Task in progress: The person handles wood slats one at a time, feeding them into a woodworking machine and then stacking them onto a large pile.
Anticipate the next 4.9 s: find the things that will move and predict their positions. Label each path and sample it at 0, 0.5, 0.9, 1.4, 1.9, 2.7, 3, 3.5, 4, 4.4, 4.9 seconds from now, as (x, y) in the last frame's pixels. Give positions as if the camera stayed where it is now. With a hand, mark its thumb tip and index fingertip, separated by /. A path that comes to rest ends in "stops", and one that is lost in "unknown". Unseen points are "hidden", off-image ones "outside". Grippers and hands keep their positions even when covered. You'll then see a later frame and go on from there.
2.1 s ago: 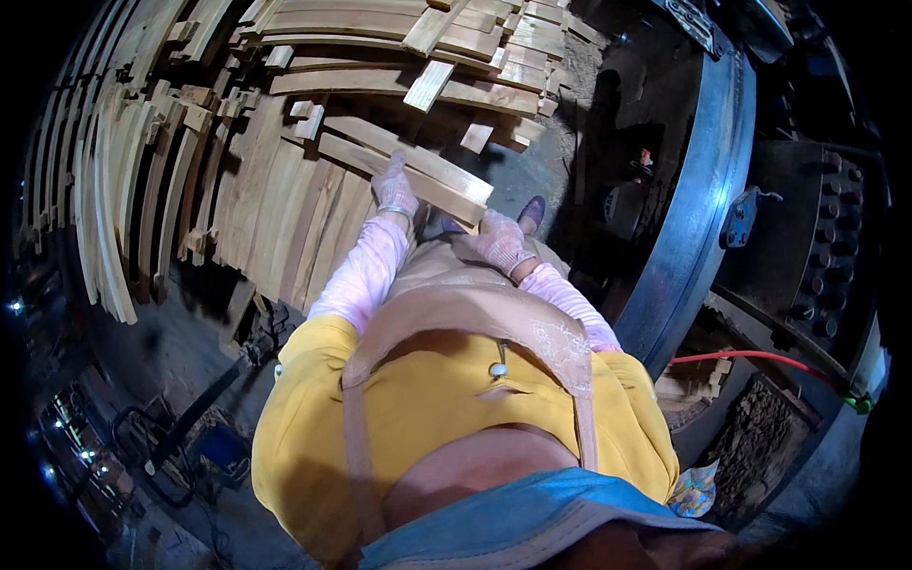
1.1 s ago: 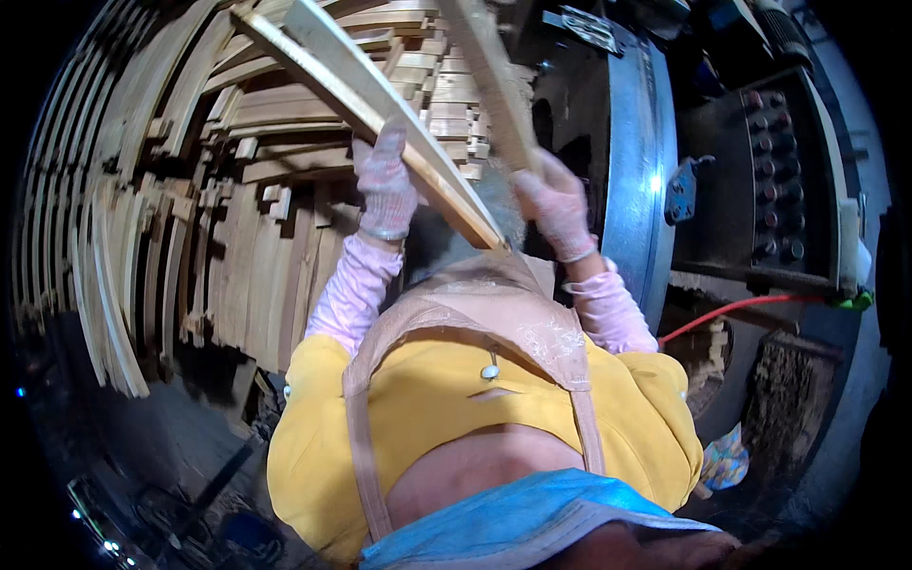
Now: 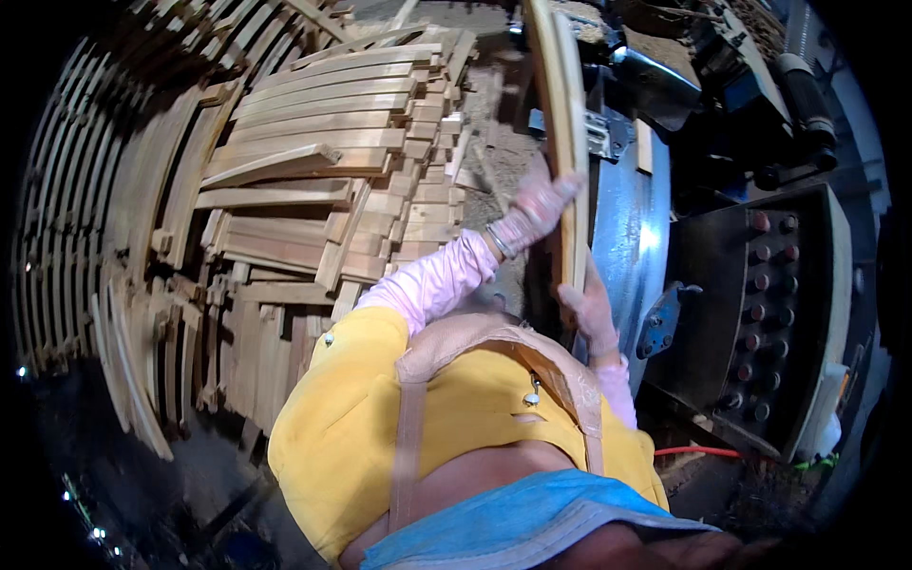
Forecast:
pair of wooden slats: (566, 142) (655, 195) (635, 163) (639, 191) (647, 159) hidden hidden hidden hidden hidden hidden
pair of wooden slats: (271, 165) (271, 165) (271, 165) (257, 176) (460, 84) (670, 135) (654, 164) (636, 184) (634, 156) hidden hidden
pair of wooden slats: hidden hidden hidden hidden hidden (293, 161) (293, 161) (300, 150) (504, 27) (637, 268) (653, 114)
left hand: (573, 186)/(552, 155) (460, 239)/(451, 202) (285, 199)/(252, 151) (275, 188)/(259, 156) outside (494, 159)/(480, 129) (308, 171)/(302, 135) (290, 164)/(287, 127) (552, 66)/(532, 57) (555, 216)/(547, 197) (404, 111)/(367, 89)
right hand: (559, 290)/(571, 244) (622, 277)/(650, 270) (623, 256)/(644, 239) (626, 267)/(639, 259) (532, 190)/(556, 143) (638, 208)/(662, 207) (622, 255)/(642, 245) (626, 245)/(641, 237) (526, 199)/(555, 157) (596, 344)/(620, 331) (629, 199)/(653, 184)

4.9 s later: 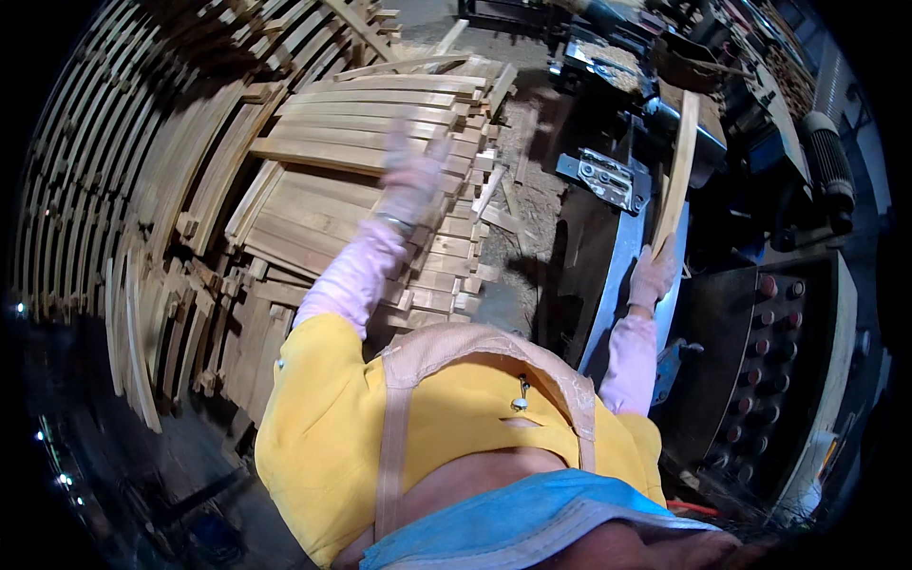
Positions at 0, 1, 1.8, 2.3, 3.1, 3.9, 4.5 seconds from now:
pair of wooden slats: (678, 171) (676, 215) (665, 219) hidden hidden hidden hidden
pair of wooden slats: (335, 157) (346, 163) (438, 98) (648, 318) (634, 326) (667, 211) hidden
pair of wooden slats: (349, 140) (349, 140) (349, 140) (349, 140) (345, 153) (521, 126) (668, 234)
left hand: (441, 144)/(409, 117) (312, 150)/(318, 159) (432, 87)/(434, 93) (580, 264)/(580, 257) (330, 129)/(316, 150) (523, 117)/(520, 115) (512, 203)/(510, 196)
right hand: (646, 252)/(672, 239) (632, 301)/(654, 291) (592, 232)/(610, 205) (599, 395)/(622, 389) (592, 407)/(612, 398) (564, 243)/(590, 209) (627, 310)/(653, 306)

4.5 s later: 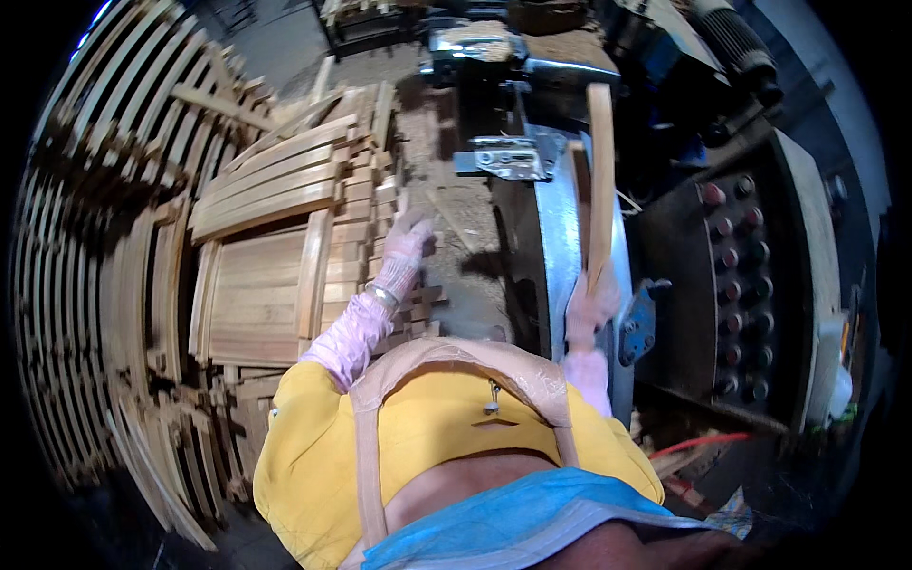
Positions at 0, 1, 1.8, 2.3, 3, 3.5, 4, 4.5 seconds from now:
pair of wooden slats: (600, 185) (594, 164) hidden hidden hidden hidden hidden hidden
pair of wooden slats: (264, 217) (275, 194) (605, 201) (591, 214) (583, 165) hidden hidden hidden
pair of wooden slats: (266, 195) (266, 195) (266, 195) (266, 195) (304, 162) (598, 259) (602, 115) (597, 261)
left hand: (428, 220)/(426, 212) (258, 188)/(256, 189) (451, 198)/(449, 190) (290, 169)/(267, 184) (322, 169)/(312, 163) (514, 239)/(511, 227) (416, 146)/(388, 135) (264, 171)/(271, 182)
right hand: (586, 275)/(610, 262) (584, 206)/(595, 199) (593, 303)/(614, 291) (588, 305)/(607, 288) (555, 198)/(565, 183) (578, 364)/(600, 344) (594, 211)/(614, 192) (592, 356)/(617, 340)

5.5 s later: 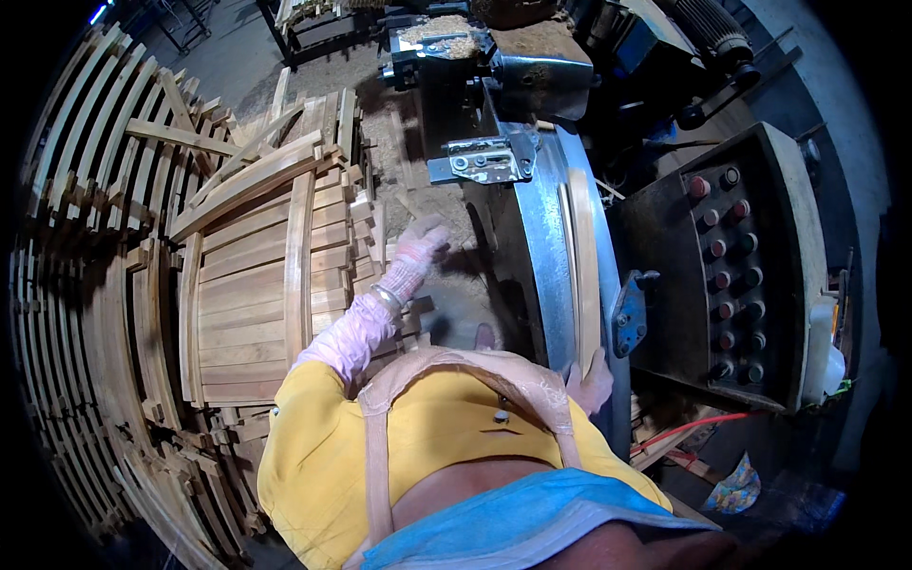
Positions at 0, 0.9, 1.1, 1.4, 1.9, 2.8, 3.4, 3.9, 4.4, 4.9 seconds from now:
pair of wooden slats: (584, 264) (571, 235) (562, 187) (548, 177) hidden hidden hidden hidden hidden hidden
pair of wooden slats: (249, 199) (236, 199) (241, 206) (250, 275) (538, 235) (582, 260) (535, 182) hidden hidden hidden
thin wooden slat: (247, 154) (247, 154) (247, 154) (247, 154) (247, 154) (239, 145) (217, 118) (499, 159) (542, 151) hidden
wooden slat: (256, 174) (256, 174) (256, 174) (256, 174) (256, 174) (256, 174) (256, 174) (256, 174) (263, 196) (507, 175)
left hand: (447, 229)/(441, 218) (229, 188)/(245, 184) (237, 198)/(252, 198) (257, 252)/(265, 241) (424, 221)/(424, 204) (234, 180)/(218, 171) (209, 210)/(222, 207) (280, 200)/(256, 203) (270, 184)/(281, 184) (222, 237)/(202, 235)
right hand: (576, 366)/(599, 349) (585, 349)/(606, 333) (577, 254)/(596, 237) (468, 214)/(476, 179) (553, 352)/(581, 327) (587, 381)/(606, 362) (535, 229)/(567, 217) (528, 276)/(557, 247) (563, 193)/(567, 183) (534, 259)/(545, 233)

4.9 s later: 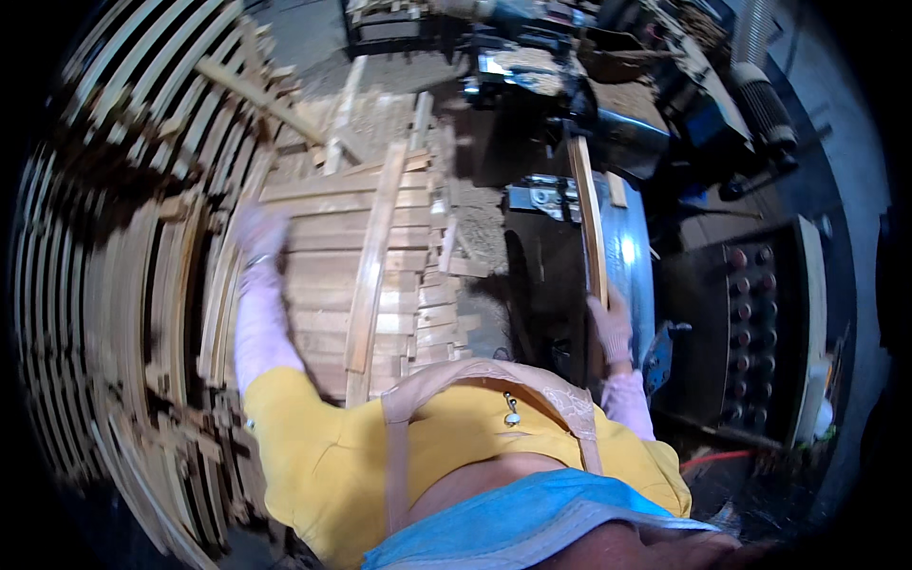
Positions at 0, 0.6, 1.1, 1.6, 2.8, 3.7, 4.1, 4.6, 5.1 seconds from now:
wooden slat: (589, 221) (633, 226) hidden hidden hidden hidden hidden hidden hidden
pair of wooden slats: (228, 271) (293, 205) (611, 247) (663, 200) (635, 241) hidden hidden hidden hidden
pair of wooden slats: (375, 256) (375, 256) (375, 256) (397, 229) (455, 231) (678, 233) (639, 187) (626, 301) (629, 255)
pair of wooden slats: hidden hidden (318, 406) (318, 406) (318, 406) (318, 406) (318, 406) (317, 394) (419, 322)
left hand: (285, 210)/(261, 202) (291, 215)/(284, 209) (531, 259)/(518, 212) (399, 259)/(397, 228) (450, 216)/(418, 170) (501, 311)/(490, 295) (337, 332)/(304, 325) (278, 370)/(277, 366) (372, 246)/(356, 241)
right hand: (592, 301)/(604, 279) (602, 209)/(604, 203) (581, 368)/(615, 344) (624, 294)/(650, 282) (611, 284)/(618, 280) (616, 332)/(642, 326) (614, 270)/(632, 253) (616, 386)/(630, 375) (534, 321)/(538, 287)

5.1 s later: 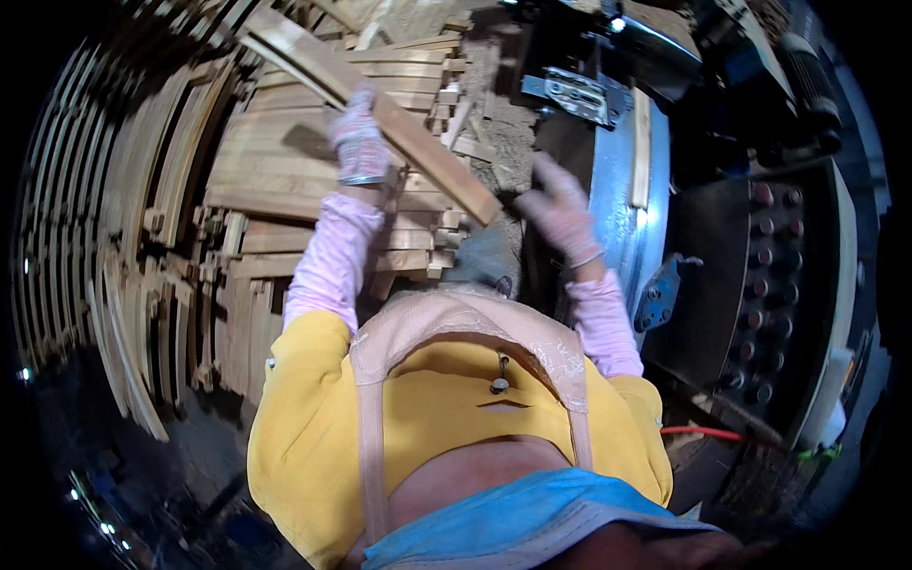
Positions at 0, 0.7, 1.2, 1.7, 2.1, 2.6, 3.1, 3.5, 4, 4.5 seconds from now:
pair of wooden slats: (373, 117) (659, 151) (628, 197) (642, 161) (645, 138) hidden hidden hidden hidden hidden
pair of wooden slats: (285, 204) (285, 204) (285, 204) (289, 201) (389, 91) (641, 244) (658, 107) (631, 228) (642, 138) hidden
pair of wooden slats: (289, 185) (289, 185) (289, 185) (289, 185) (289, 185) (289, 185) (289, 185) (299, 195) (333, 119) (622, 218)
left hand: (366, 87)/(356, 88) (403, 166)/(398, 159) (272, 188)/(241, 208) (266, 201)/(274, 197) (380, 71)/(380, 82) (487, 175)/(486, 169) (356, 139)/(323, 138) (296, 197)/(282, 190) (324, 104)/(319, 100) (519, 163)/(519, 159)
right hand: (526, 198)/(537, 166) (623, 244)/(644, 239) (604, 287)/(627, 276) (623, 236)/(644, 227) (537, 170)/(554, 135) (600, 322)/(620, 314) (631, 189)/(653, 184) (603, 312)/(625, 303) (599, 150)/(608, 147) (595, 308)/(618, 294)

